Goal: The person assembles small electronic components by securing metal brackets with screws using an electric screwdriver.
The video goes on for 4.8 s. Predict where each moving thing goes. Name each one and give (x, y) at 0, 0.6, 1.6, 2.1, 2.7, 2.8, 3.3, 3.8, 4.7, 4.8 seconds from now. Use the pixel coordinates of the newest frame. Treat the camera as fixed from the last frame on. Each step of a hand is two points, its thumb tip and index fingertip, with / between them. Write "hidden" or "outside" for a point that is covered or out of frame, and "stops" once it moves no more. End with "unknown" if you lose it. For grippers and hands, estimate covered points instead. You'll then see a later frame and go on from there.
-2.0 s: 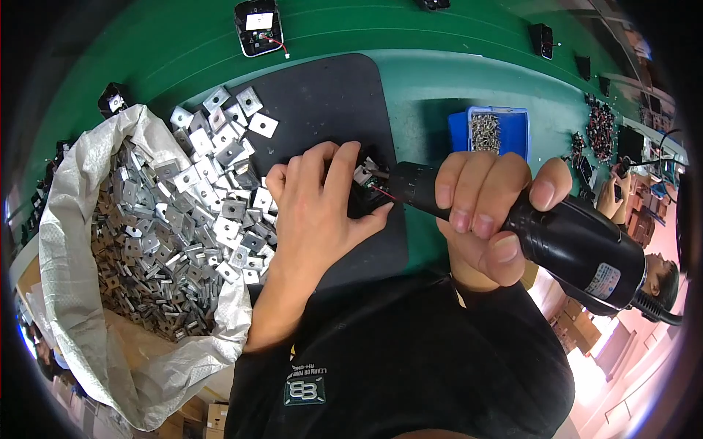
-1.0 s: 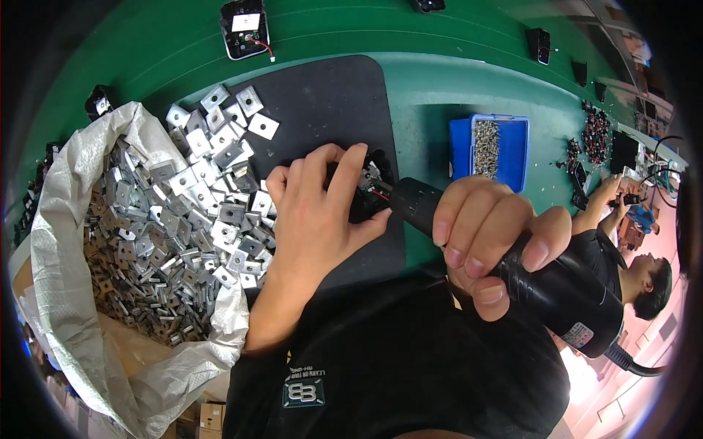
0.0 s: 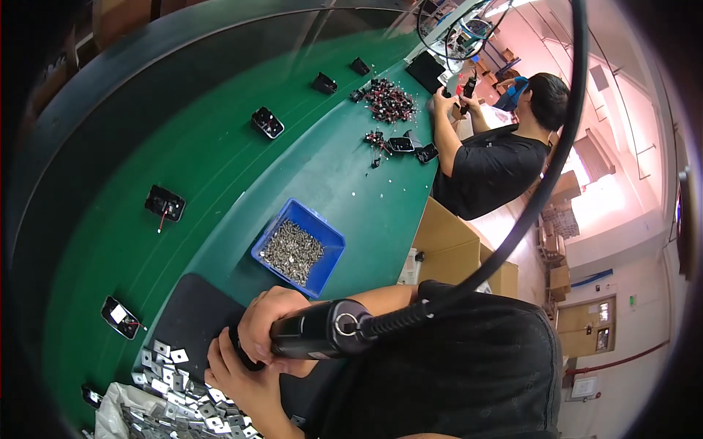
black electric screwdriver: (308, 333) (275, 338) (218, 365) (213, 327) (352, 177) (335, 182) (368, 172) (385, 195) stops
black plastic housing with red wire: (244, 348) hidden hidden hidden (229, 299) (220, 263) (207, 193) (190, 225) stops
black plastic housing with red wire: (165, 203) (165, 203) (165, 203) (165, 203) (165, 203) (165, 203) (165, 203) (150, 242) (243, 332) (243, 332)
left hand: (278, 347)/(224, 332) (257, 346)/(218, 336) (257, 340)/(206, 324) (260, 338)/(221, 319) (240, 308)/(185, 283) (231, 279)/(179, 248) (217, 230)/(176, 180) (168, 257)/(122, 230) (181, 380)/(169, 382) (181, 380)/(173, 383)
right hand: (272, 370)/(265, 352) (256, 370)/(221, 340) (237, 384)/(205, 360) (233, 398)/(181, 351) (313, 207)/(309, 162) (302, 212)/(297, 169) (348, 192)/(334, 153) (387, 210)/(373, 161) (388, 200)/(372, 155) (387, 201)/(369, 157)

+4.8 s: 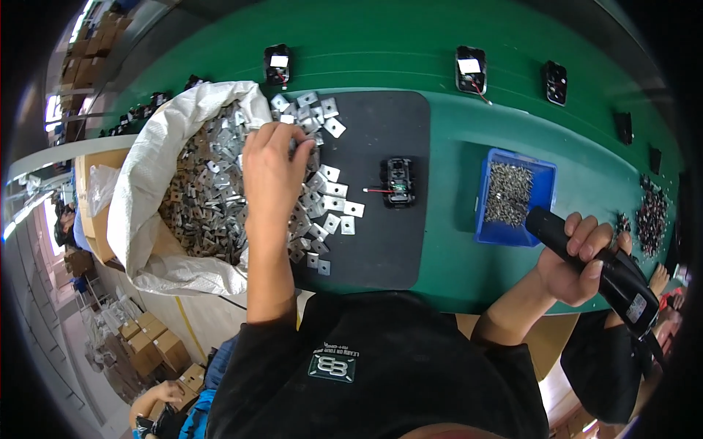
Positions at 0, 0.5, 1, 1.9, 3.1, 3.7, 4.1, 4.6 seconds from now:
black electric screwdriver: (599, 267) (595, 263) (595, 265) (599, 300) (590, 322) (580, 327) (567, 323) (539, 282)
square metal bracket: (294, 145) (397, 184) (397, 177) (397, 171) stops
small silver screw: hidden hidden hidden (518, 224) (499, 245) (482, 242) (470, 240) (428, 207)
left hand: (306, 142)/(297, 137) (386, 189)/(382, 182) (389, 181)/(383, 174) (495, 234)/(506, 214) (483, 248)/(494, 228) (473, 253)/(481, 231) (464, 250)/(468, 229) (395, 226)/(387, 141)
right hand: (593, 275)/(624, 233) (595, 276)/(629, 230) (591, 282)/(627, 239) (597, 344)/(644, 300) (590, 374)/(634, 338) (573, 386)/(624, 352) (546, 391)/(608, 360) (533, 347)/(606, 294)

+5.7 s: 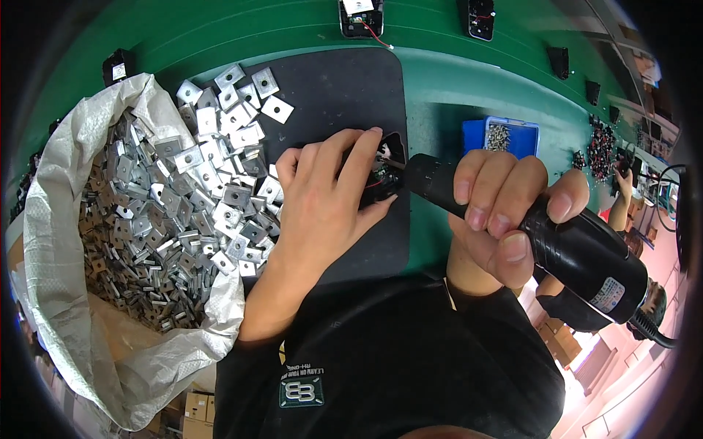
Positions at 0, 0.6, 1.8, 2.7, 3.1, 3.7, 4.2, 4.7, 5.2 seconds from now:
black electric screwdriver: (536, 228) (550, 242) (573, 181) (580, 218) (592, 256) (579, 200) (591, 219) (603, 237) (590, 231)
black plastic housing with red wire: (380, 170) (370, 170) hidden (479, 15) stops
black plastic housing with red wire: (479, 19) (479, 19) (421, 3) (399, 167) stops
square metal bracket: (380, 156) (372, 156) hidden (471, 8) stops
square metal bracket: hidden hidden hidden hidden hidden hidden hidden (329, 225) (337, 157)
left hand: (379, 197)/(376, 136) (372, 196)/(370, 133) (405, 31)/outside (354, 224)/(355, 178) (315, 228)/(326, 210) (298, 216)/(296, 200) (295, 208)/(301, 194) (318, 228)/(317, 222) (326, 164)/(319, 159)
right hand: (504, 260)/(561, 213) (503, 274)/(587, 217) (554, 198)/(568, 154) (568, 195)/(588, 183) (592, 241)/(609, 221) (566, 182)/(586, 165) (580, 206)/(596, 175) (594, 224)/(611, 191) (585, 222)/(609, 195)

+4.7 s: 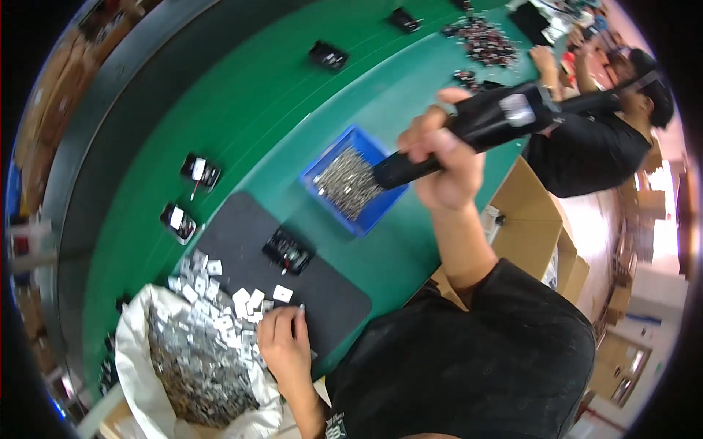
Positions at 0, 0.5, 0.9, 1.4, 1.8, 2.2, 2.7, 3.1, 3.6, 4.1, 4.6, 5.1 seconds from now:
black electric screwdriver: (472, 130) (454, 143) (438, 136) (433, 139) (459, 136) (456, 134) (475, 155) (472, 183) (457, 202) (392, 216) (325, 229) (324, 235)
square metal bracket: (300, 311) (250, 276) (243, 270) (264, 258) (286, 254) (287, 248) (287, 247) (287, 246) (287, 245) (287, 245) (299, 246) (297, 245)
small silver screw: hidden hidden hidden hidden hidden hidden (359, 204) (354, 235) (338, 253) (294, 260) (257, 263) hidden
left hand: (297, 316)/(292, 313) (253, 282)/(244, 283) (245, 275)/(235, 277) (268, 263)/(256, 260) (286, 258)/(275, 255) (285, 250)/(267, 232) (341, 239)/(329, 216) (363, 242)/(352, 223) (356, 251)/(342, 247) (320, 280)/(263, 233) (319, 270)/(283, 233) (319, 269)/(286, 232)
right hand: (436, 140)/(437, 87) (434, 146)/(439, 93) (404, 141)/(410, 98) (408, 138)/(413, 94) (448, 131)/(447, 84) (442, 130)/(440, 85) (504, 155)/(489, 89) (519, 195)/(497, 112) (508, 219)/(485, 125) (419, 234)/(406, 154) (319, 246)/(309, 184) (309, 261)/(319, 204)

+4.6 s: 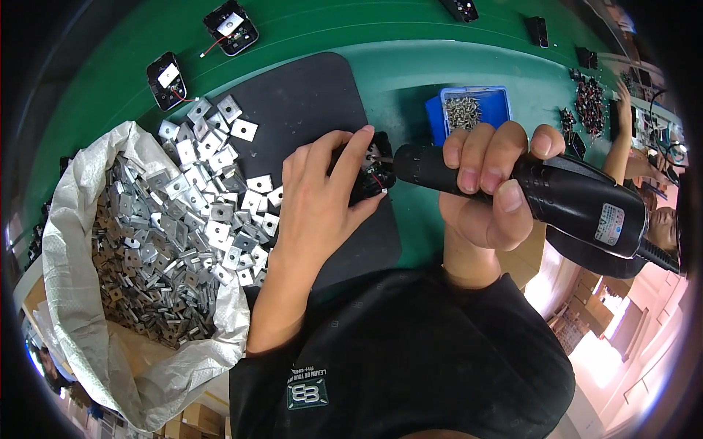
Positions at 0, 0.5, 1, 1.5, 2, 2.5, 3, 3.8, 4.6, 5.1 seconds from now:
black electric screwdriver: (527, 190) (523, 195) (528, 220) (455, 176) (387, 219) (385, 187) (538, 202) (582, 198) (578, 205) (578, 207)
black plastic housing with red wire: (369, 168) (366, 167) (364, 167) (375, 82) outside stops
black plastic housing with red wire: (460, 9) (460, 9) (460, 9) (460, 9) (460, 9) (421, 3) (350, 174) (357, 166) stops
square metal bracket: (371, 157) (373, 155) (365, 157) (363, 72) outside stops
square metal bracket: hidden hidden hidden hidden hidden hidden hidden (265, 191) (285, 177) (336, 167)
left hand: (369, 194)/(369, 132) (372, 193)/(376, 134) (364, 195)/(366, 133) (365, 113)/(344, 38) (379, 26)/outside (413, 31)/outside (354, 205)/(344, 140) (265, 195)/(257, 179) (272, 186)/(264, 178) (319, 177)/(312, 164)
right hand: (501, 198)/(542, 136) (478, 206)/(531, 159) (467, 251)/(536, 206) (441, 251)/(417, 198) (396, 280)/(370, 230) (386, 254)/(363, 212) (523, 242)/(514, 178) (594, 211)/(608, 173) (582, 212)/(604, 176) (586, 219)/(608, 179)

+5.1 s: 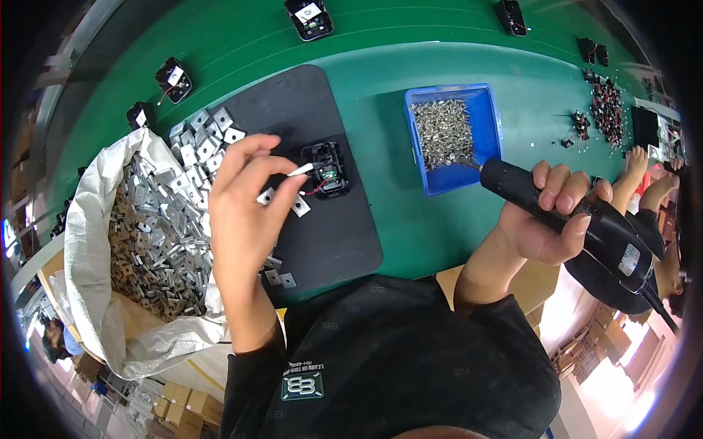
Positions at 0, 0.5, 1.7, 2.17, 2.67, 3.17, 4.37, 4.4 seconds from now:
black electric screwdriver: (573, 217) (574, 230) (551, 275) (543, 271) (514, 241) (412, 190) (360, 246) (356, 249)
square metal bracket: (300, 170) (324, 162) (322, 164) (322, 164) (322, 164) (331, 170) hidden hidden
small silver screw: hidden (455, 172) (403, 236) (395, 237) (358, 208) (290, 169) hidden hidden
left hand: (296, 180)/(287, 168) (316, 172)/(309, 159) (404, 244)/(397, 223) (401, 245)/(392, 223) (340, 220)/(314, 148) (340, 206)/(332, 144) (337, 212)/(335, 146) (337, 212)/(334, 147)
right hand: (582, 232)/(611, 184) (585, 260)/(614, 205) (580, 341)/(625, 273) (574, 337)/(618, 269) (536, 314)/(586, 231) (416, 250)/(457, 154) (346, 275)/(348, 239) (343, 275)/(343, 243)

